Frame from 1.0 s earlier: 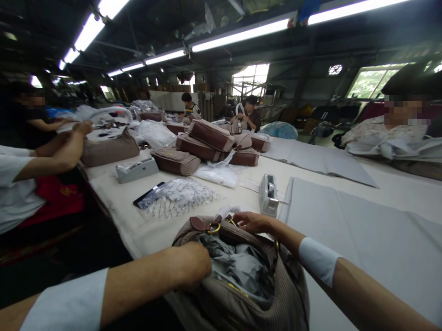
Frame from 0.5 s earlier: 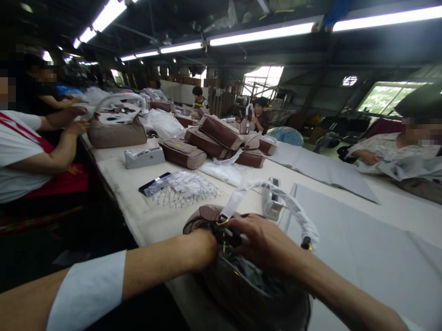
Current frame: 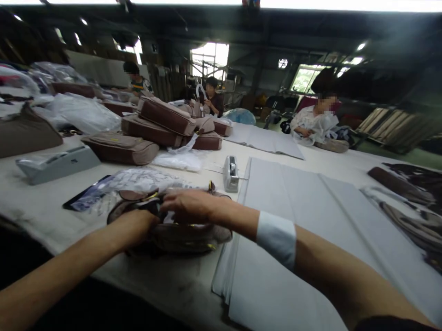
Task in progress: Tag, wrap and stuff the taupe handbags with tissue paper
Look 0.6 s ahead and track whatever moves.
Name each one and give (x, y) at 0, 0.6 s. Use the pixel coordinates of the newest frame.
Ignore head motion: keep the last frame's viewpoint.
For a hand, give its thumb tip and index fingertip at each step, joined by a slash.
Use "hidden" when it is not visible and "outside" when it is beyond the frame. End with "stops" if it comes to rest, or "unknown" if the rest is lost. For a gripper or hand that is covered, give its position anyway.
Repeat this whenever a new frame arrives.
taupe handbag with wrapped handle: (173, 225) (174, 213)
grey-white tissue paper sheet: (318, 234) (319, 243)
coiled dark brown strap: (164, 208) (176, 200)
left hand: (150, 230)/(154, 234) (154, 221)/(164, 211)
right hand: (183, 203)/(175, 199) (281, 298)/(288, 300)

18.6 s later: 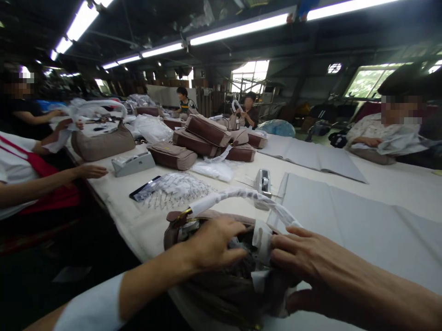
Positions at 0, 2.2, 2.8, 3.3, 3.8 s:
taupe handbag with wrapped handle: (228, 271) (230, 264) (228, 268) (224, 258) (225, 277)
grey-white tissue paper sheet: (231, 253) (232, 240) (240, 243) (237, 239) (235, 257)
left hand: (236, 257)/(236, 239) (182, 257)/(187, 254) (180, 265)/(191, 260) (206, 268)/(218, 249) (212, 270)/(208, 279)

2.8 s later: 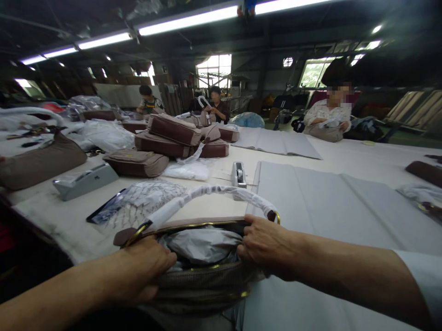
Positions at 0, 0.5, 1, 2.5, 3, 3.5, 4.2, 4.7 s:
taupe handbag with wrapped handle: (204, 271) (199, 262) (201, 281) (198, 273) (200, 279) (206, 280) (201, 276) (193, 276)
grey-white tissue paper sheet: (204, 246) (200, 242) (199, 262) (162, 257) stops
left hand: (148, 285)/(163, 275) (179, 279)/(191, 255) (187, 279)/(183, 289) (256, 255)/(257, 232) (256, 256)/(256, 232) (256, 247)/(256, 235) (257, 248)/(265, 253) (261, 241)/(256, 253)
right hand: (266, 264)/(256, 260) (256, 259)/(252, 261) (259, 270)/(257, 272) (275, 227)/(269, 234) (274, 220)/(270, 228) (278, 221)/(273, 230) (282, 235)/(268, 232) (265, 234)/(260, 230)

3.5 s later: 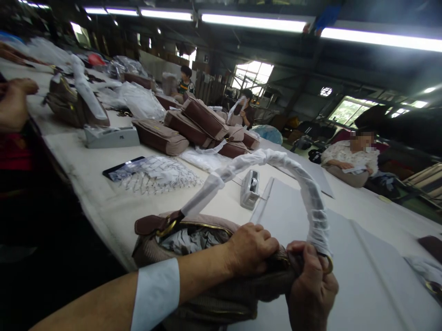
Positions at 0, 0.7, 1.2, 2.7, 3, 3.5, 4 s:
taupe handbag with wrapped handle: (211, 274) (211, 269) (208, 267) (210, 273) (205, 274) (199, 278) (196, 279)
left hand: (265, 262)/(268, 250) (276, 265)/(285, 273) (287, 260)/(278, 269) (218, 246)/(215, 249) (214, 257)/(230, 243) (228, 252)/(230, 256) (242, 266)/(229, 266)
right hand: (308, 247)/(295, 252) (307, 261)/(286, 253) (289, 254)/(281, 247) (256, 264)/(251, 274) (255, 267)/(250, 267) (258, 263)/(255, 261) (261, 266)/(258, 268)

